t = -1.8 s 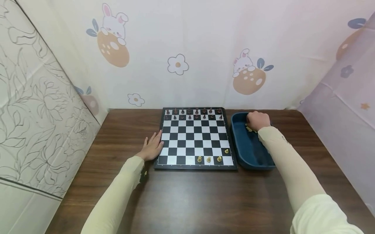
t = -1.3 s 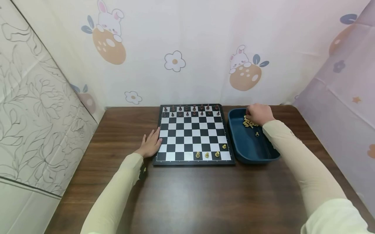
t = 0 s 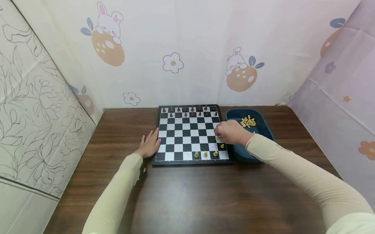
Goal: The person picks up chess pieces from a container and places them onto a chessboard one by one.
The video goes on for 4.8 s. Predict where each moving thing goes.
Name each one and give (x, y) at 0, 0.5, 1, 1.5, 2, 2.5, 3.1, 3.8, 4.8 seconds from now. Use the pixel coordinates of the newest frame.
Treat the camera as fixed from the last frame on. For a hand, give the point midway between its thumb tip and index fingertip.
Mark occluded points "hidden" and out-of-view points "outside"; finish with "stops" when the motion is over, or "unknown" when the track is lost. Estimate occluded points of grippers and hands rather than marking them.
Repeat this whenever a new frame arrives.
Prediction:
gold chess pawn: (217, 138) (214, 145) stops
right hand: (224, 138) (220, 145) (218, 146) (225, 139) (243, 125) (257, 119) (255, 117) (255, 117) (250, 117)

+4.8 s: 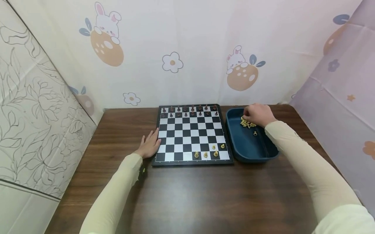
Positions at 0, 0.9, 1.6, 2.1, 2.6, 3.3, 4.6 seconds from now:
gold chess queen: (243, 118) (223, 125) (212, 135) (208, 137) (205, 139) (196, 147) (187, 154)
right hand: (251, 117) (229, 125) (218, 134) (214, 138) (211, 140) (201, 146) (192, 154)

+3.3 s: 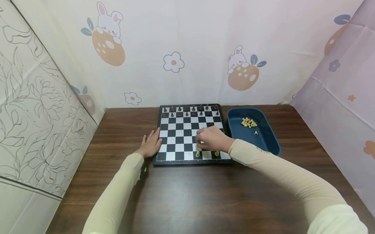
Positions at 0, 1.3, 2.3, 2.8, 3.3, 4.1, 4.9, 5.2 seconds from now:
gold chess queen: (197, 146) (188, 153) stops
right hand: (202, 146) (193, 153) (207, 143) (223, 128) (240, 117) (252, 123) stops

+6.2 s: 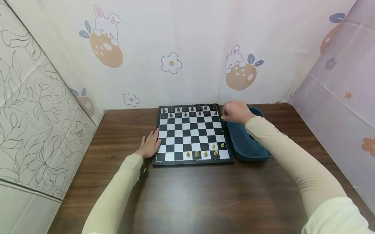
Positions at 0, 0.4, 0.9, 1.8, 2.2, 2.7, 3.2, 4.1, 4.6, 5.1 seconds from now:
gold chess knight: (223, 117) (204, 125) (183, 140) (169, 156) stops
right hand: (230, 117) (210, 127) (188, 142) (172, 156) (175, 151) (195, 135) (221, 123) (252, 118) (259, 126) (260, 128)

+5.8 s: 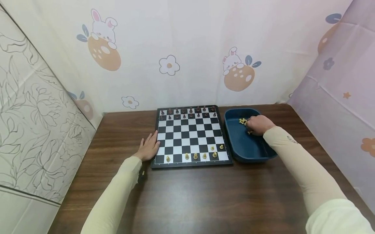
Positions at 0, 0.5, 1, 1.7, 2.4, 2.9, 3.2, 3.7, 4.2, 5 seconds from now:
gold chess pawn: (250, 133) (247, 130) (233, 127) (212, 133) (204, 147) stops
right hand: (258, 132) (255, 129) (241, 126) (218, 134) (208, 146) (209, 147) (212, 143) (221, 134) (236, 120) (249, 119)

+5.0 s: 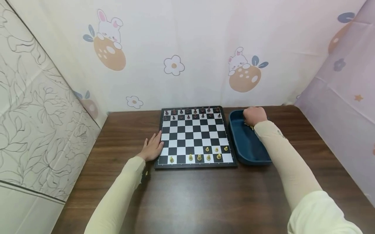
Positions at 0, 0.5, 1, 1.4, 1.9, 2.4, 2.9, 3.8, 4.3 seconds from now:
gold chess rook: hidden hidden hidden hidden (240, 118) (234, 127) (229, 139) (227, 155) (228, 156)
right hand: (254, 120) (254, 120) (253, 121) (254, 121) (248, 119) (241, 127) (234, 140) (233, 157) (233, 158)

